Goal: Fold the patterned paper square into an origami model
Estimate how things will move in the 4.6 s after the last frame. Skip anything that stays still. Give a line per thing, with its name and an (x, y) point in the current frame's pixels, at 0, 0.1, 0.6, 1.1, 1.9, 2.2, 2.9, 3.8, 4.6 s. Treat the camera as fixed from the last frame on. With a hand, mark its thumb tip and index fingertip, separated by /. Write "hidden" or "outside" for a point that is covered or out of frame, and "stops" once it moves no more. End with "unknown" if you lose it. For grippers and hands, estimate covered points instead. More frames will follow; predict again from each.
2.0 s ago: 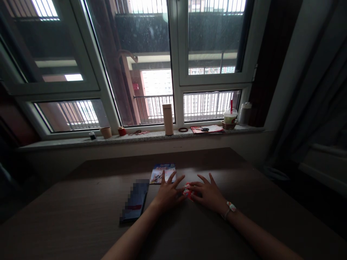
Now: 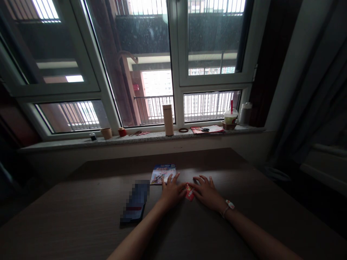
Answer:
left hand: (185, 191)/(187, 184) (186, 191)/(187, 183) (186, 191)/(187, 183) (186, 191)/(186, 183) (186, 191)/(187, 184) (186, 190)/(187, 187) (185, 193)/(186, 195) (184, 190)/(182, 196) (187, 193)/(187, 188)
right hand: (193, 192)/(188, 184) (193, 192)/(188, 183) (193, 192)/(190, 185) (195, 191)/(199, 192) (194, 194)/(187, 188) (194, 194)/(187, 188) (195, 195)/(188, 188) (195, 195)/(189, 188) (197, 194)/(191, 186)

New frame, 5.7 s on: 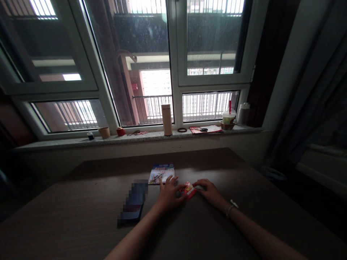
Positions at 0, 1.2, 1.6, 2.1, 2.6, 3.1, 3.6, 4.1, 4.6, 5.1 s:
left hand: (186, 197)/(186, 186) (187, 201)/(185, 189) (187, 203)/(185, 190) (187, 204)/(185, 190) (187, 199)/(185, 190) stops
right hand: (198, 189)/(193, 186) (191, 187)/(191, 187) (190, 187)/(191, 187) (190, 186)/(190, 188) (190, 186)/(191, 188) (190, 185)/(191, 187) stops

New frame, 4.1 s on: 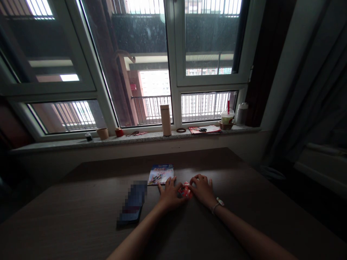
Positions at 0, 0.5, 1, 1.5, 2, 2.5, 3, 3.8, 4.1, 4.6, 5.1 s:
right hand: (190, 184)/(190, 185) (189, 183)/(190, 185) (189, 182)/(190, 185) (189, 183)/(190, 185) (194, 186)/(191, 186) (192, 185)/(192, 186) (192, 184)/(192, 187) (190, 191)/(192, 188) (190, 193)/(192, 188) (188, 199)/(192, 189) (191, 190)/(192, 189)

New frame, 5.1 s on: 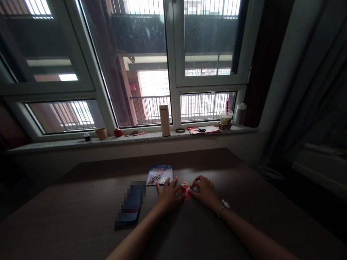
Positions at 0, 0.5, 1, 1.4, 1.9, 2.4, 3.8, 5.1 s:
right hand: (190, 190)/(191, 189) (189, 197)/(191, 188) (189, 192)/(192, 188) (189, 195)/(191, 187) (190, 187)/(192, 185) (191, 184)/(193, 183) (188, 199)/(190, 185) (188, 200)/(190, 185)

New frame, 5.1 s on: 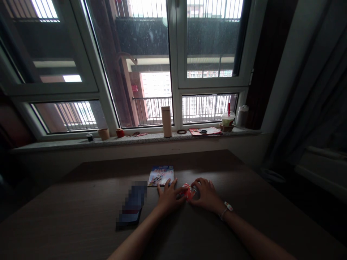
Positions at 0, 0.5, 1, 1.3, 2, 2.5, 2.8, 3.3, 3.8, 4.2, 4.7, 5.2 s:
right hand: (189, 202)/(191, 187) (191, 197)/(192, 188) (191, 188)/(192, 186) (192, 186)/(193, 186) (191, 190)/(188, 192) (192, 189)/(188, 189) (193, 188)/(188, 189) (191, 193)/(189, 193) (192, 193)/(188, 196) (196, 185)/(196, 186) (195, 187)/(195, 188) (194, 187)/(192, 188)

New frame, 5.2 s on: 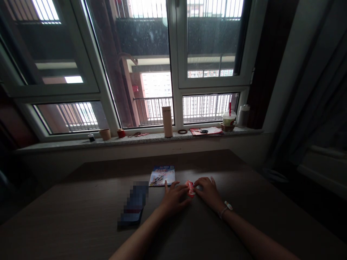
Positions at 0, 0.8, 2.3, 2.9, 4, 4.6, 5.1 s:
left hand: (190, 202)/(191, 190) (190, 201)/(191, 191) (190, 200)/(191, 191) (185, 196)/(187, 191) (186, 194)/(185, 193) (185, 193)/(185, 192) (187, 197)/(187, 195)
right hand: (196, 187)/(194, 188) (193, 191)/(191, 194) (194, 188)/(190, 189) (194, 190)/(190, 193) (190, 189)/(190, 190) (191, 191)/(189, 194) (191, 191)/(187, 190)

